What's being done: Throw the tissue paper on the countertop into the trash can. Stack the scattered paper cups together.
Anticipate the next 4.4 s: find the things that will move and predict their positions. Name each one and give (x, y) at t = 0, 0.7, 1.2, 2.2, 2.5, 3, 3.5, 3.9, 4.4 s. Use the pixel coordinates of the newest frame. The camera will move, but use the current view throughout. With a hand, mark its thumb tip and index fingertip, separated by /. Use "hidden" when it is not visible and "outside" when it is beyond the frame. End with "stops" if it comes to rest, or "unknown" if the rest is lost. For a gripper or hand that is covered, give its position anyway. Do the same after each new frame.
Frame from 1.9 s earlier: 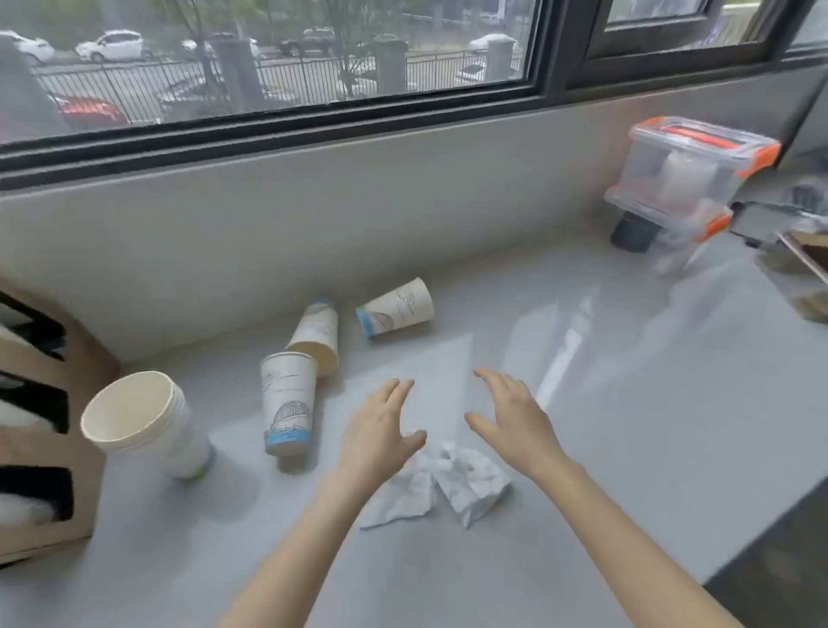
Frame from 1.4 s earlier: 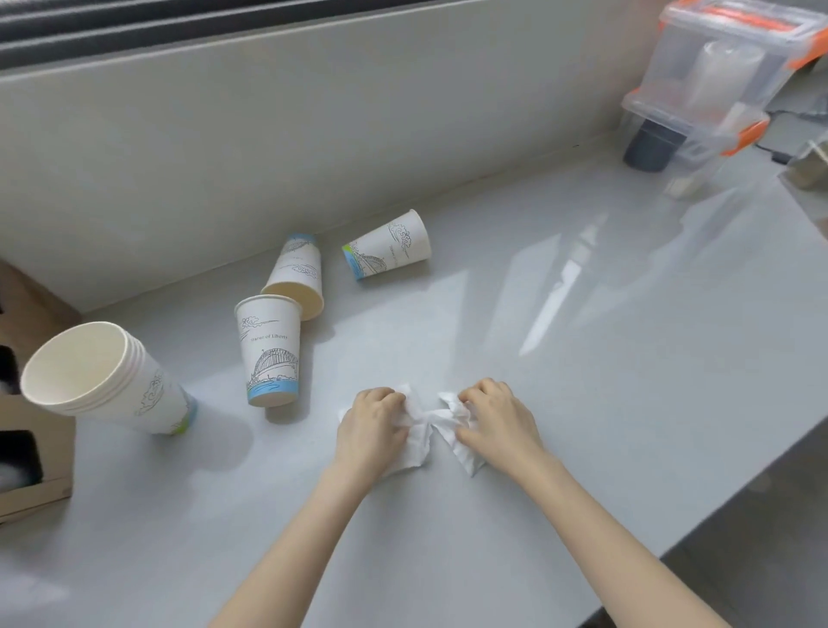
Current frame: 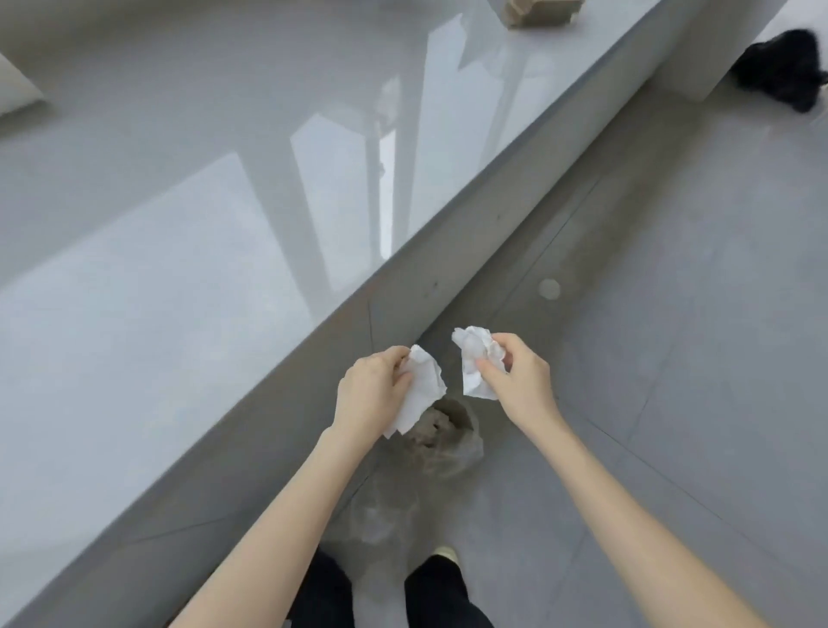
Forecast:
crumpled white tissue: (417, 388) (429, 426) (430, 418) hidden hidden hidden hidden hidden hidden
crumpled white tissue: (477, 359) (449, 424) (448, 414) hidden hidden hidden hidden hidden hidden
left hand: (410, 362)/(414, 360) (421, 420)/(421, 415) (432, 414)/(426, 396) unknown
right hand: (479, 356)/(481, 346) (457, 421)/(454, 412) (450, 401)/(453, 386) outside outside outside outside outside outside

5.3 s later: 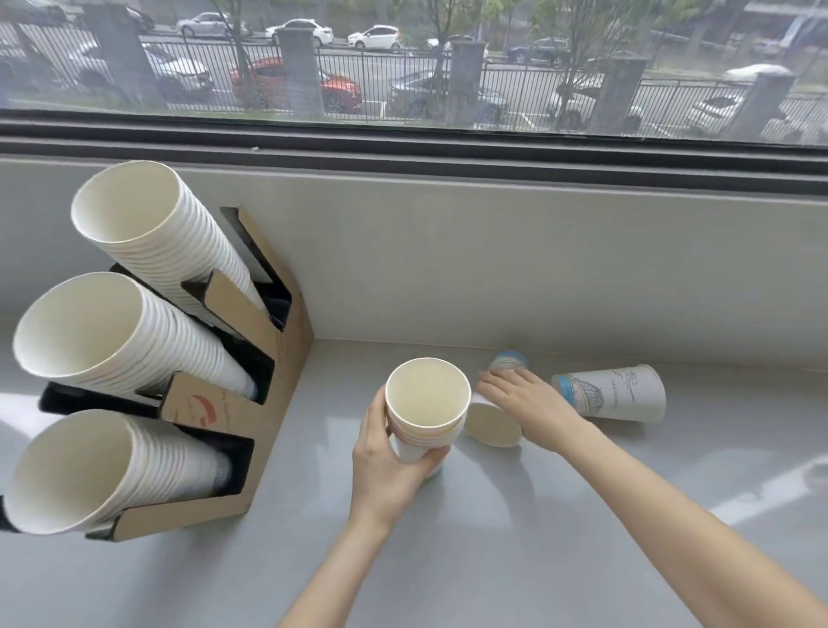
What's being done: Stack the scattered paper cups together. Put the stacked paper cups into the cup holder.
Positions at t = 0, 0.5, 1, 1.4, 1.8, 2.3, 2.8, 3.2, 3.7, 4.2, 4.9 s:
white paper cup with blue base: (497, 403) (499, 305) (441, 375) (433, 383) (467, 379) (465, 381) hidden hidden hidden hidden hidden
white paper cup with blue base: (612, 394) (612, 394) (612, 394) (612, 394) (608, 392) (604, 309) (461, 367) (437, 390) (414, 413) (352, 410) outside
short stack of white paper cups: (424, 427) (425, 425) (418, 430) (429, 415) (462, 410) (458, 414) (433, 427) (433, 426) (414, 442) (359, 454) outside
left hand: (451, 450)/(400, 384) (451, 449)/(401, 385) (452, 447)/(403, 380) (451, 441)/(407, 376) (483, 434)/(439, 369) (485, 441)/(441, 372) (471, 449)/(429, 378) (462, 457)/(413, 388) (441, 472)/(396, 403) (385, 487)/(344, 399) outside
right hand: (522, 406)/(476, 380) (485, 337)/(512, 284) (431, 418)/(448, 344) (537, 397)/(552, 406) (601, 368)/(609, 399) (593, 317)/(600, 307) (447, 419)/(477, 344) (435, 414)/(466, 329) (407, 441)/(433, 369) (353, 426)/(378, 344) outside

